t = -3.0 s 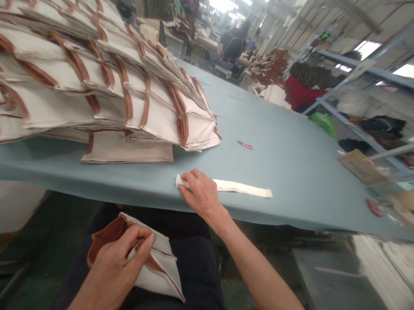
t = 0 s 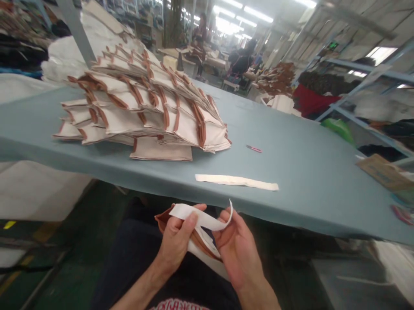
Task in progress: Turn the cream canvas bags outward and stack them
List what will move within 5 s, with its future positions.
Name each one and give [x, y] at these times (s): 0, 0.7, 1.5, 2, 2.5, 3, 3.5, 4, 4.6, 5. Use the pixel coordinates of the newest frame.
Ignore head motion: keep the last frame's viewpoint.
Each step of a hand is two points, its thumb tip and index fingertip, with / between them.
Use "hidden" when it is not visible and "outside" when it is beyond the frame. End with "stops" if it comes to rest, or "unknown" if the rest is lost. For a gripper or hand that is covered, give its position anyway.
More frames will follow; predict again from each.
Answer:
cream canvas bag with brown lining: [197, 241] [176, 256] [160, 264] [155, 270] [163, 258] [157, 254] [156, 249] [156, 250] [157, 247] [157, 251]
white fabric strip: [208, 220] [187, 232] [180, 241] [169, 256] [184, 270] [179, 258] [176, 254] [180, 257] [178, 261] [177, 263]
left hand: [198, 213]/[205, 207] [196, 239]/[204, 248] [164, 244]/[155, 262] [146, 282]/[146, 305] [177, 252]/[160, 279] [171, 245]/[167, 274] [163, 237]/[164, 269] [171, 249]/[167, 270] [172, 257]/[171, 271] [168, 255]/[173, 273]

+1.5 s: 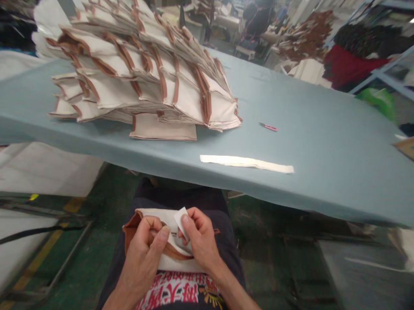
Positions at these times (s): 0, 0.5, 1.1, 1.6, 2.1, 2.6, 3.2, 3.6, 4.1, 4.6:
cream canvas bag with brown lining: [165, 239] [161, 243] [166, 234] [160, 230] [159, 226] [160, 226] [161, 224] [161, 228] [162, 224] [163, 218]
white fabric strip: [182, 221] [171, 233] [182, 251] [178, 238] [176, 234] [181, 236] [179, 240] [177, 242] [177, 244] [170, 240]
left hand: [165, 223]/[157, 239] [148, 257]/[150, 275] [176, 232]/[159, 256] [170, 225]/[168, 252] [161, 218]/[165, 247] [171, 229]/[168, 247] [172, 236]/[172, 249] [168, 235]/[173, 251] [172, 226]/[176, 238] [162, 216]/[159, 228]
right hand: [180, 213]/[182, 226] [166, 226]/[172, 239] [180, 239]/[188, 252] [176, 230]/[184, 240] [173, 227]/[180, 235] [172, 229]/[180, 238] [173, 230]/[181, 239] [169, 228]/[182, 239] [176, 222]/[181, 237] [167, 211]/[173, 226]

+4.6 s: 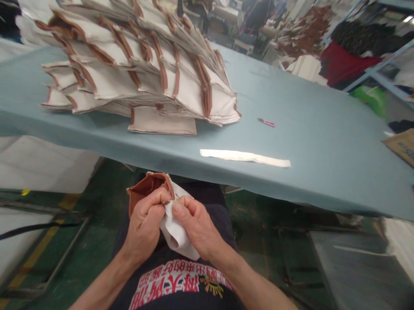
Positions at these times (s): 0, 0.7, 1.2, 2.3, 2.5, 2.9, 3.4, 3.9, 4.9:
cream canvas bag with brown lining: [165, 211] [165, 207] [158, 222] [161, 216] [162, 217] [166, 217] [164, 224] [165, 225] [176, 220]
white fabric strip: [175, 229] [182, 256] [172, 267] [170, 259] [172, 257] [170, 262] [173, 273] [168, 273] [181, 262]
left hand: [166, 207]/[163, 218] [158, 198]/[177, 209] [144, 216]/[168, 223] [160, 208]/[166, 216] [159, 207]/[167, 213] [157, 218]/[172, 225] [155, 233]/[176, 230] [149, 228]/[167, 229] [159, 210]/[174, 208]
right hand: [172, 201]/[177, 218] [156, 225]/[160, 197] [148, 251]/[156, 215] [166, 217]/[182, 217] [171, 214]/[184, 216] [176, 222]/[182, 224] [162, 220]/[179, 234] [152, 231]/[186, 233] [170, 222]/[194, 223]

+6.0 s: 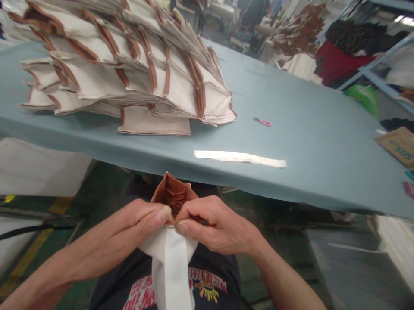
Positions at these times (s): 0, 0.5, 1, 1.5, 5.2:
cream canvas bag with brown lining: [171, 228] [169, 247] [162, 254] [165, 249] [170, 234]
white fabric strip: [176, 270] [175, 289] [161, 300] outside hidden
right hand: [172, 230]/[185, 237] [169, 254]/[180, 257] [158, 265]/[169, 269] outside/[175, 291] [199, 197]/[207, 202]

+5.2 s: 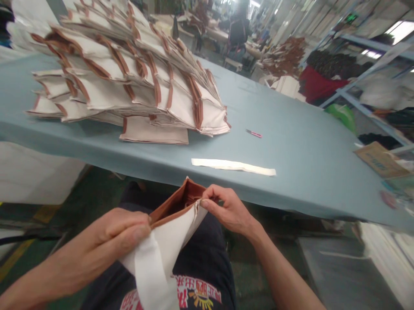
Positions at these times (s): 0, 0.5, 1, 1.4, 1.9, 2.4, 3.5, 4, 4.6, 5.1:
cream canvas bag with brown lining: [168, 237] [168, 243] [182, 237] [197, 246] [197, 248] [181, 241] [173, 244] [167, 243] [170, 238] [177, 250]
white fabric strip: hidden [152, 290] [161, 286] [170, 283] [170, 278] hidden hidden hidden hidden hidden
right hand: [197, 202]/[204, 207] [192, 206]/[199, 211] [207, 216]/[217, 224] [212, 210]/[224, 214] [208, 190]/[215, 201] [191, 203]/[201, 207] [185, 217]/[194, 216] [181, 214]/[186, 213] [183, 218]/[193, 221] [178, 223]/[202, 221]

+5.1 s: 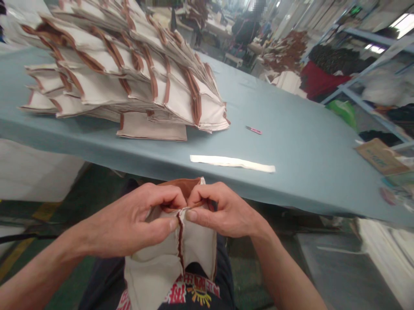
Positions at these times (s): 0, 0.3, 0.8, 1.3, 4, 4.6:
cream canvas bag with brown lining: [172, 245] [168, 246] [163, 247] [153, 251] hidden hidden
left hand: [177, 217]/[174, 227] [177, 213]/[171, 228] [174, 211]/[157, 224] [168, 222]/[143, 235] unknown
right hand: [173, 218]/[198, 217] [173, 218]/[196, 216] [174, 224]/[191, 221] [151, 239]/[182, 229] [203, 181]/[203, 187] [199, 160]/[201, 161]

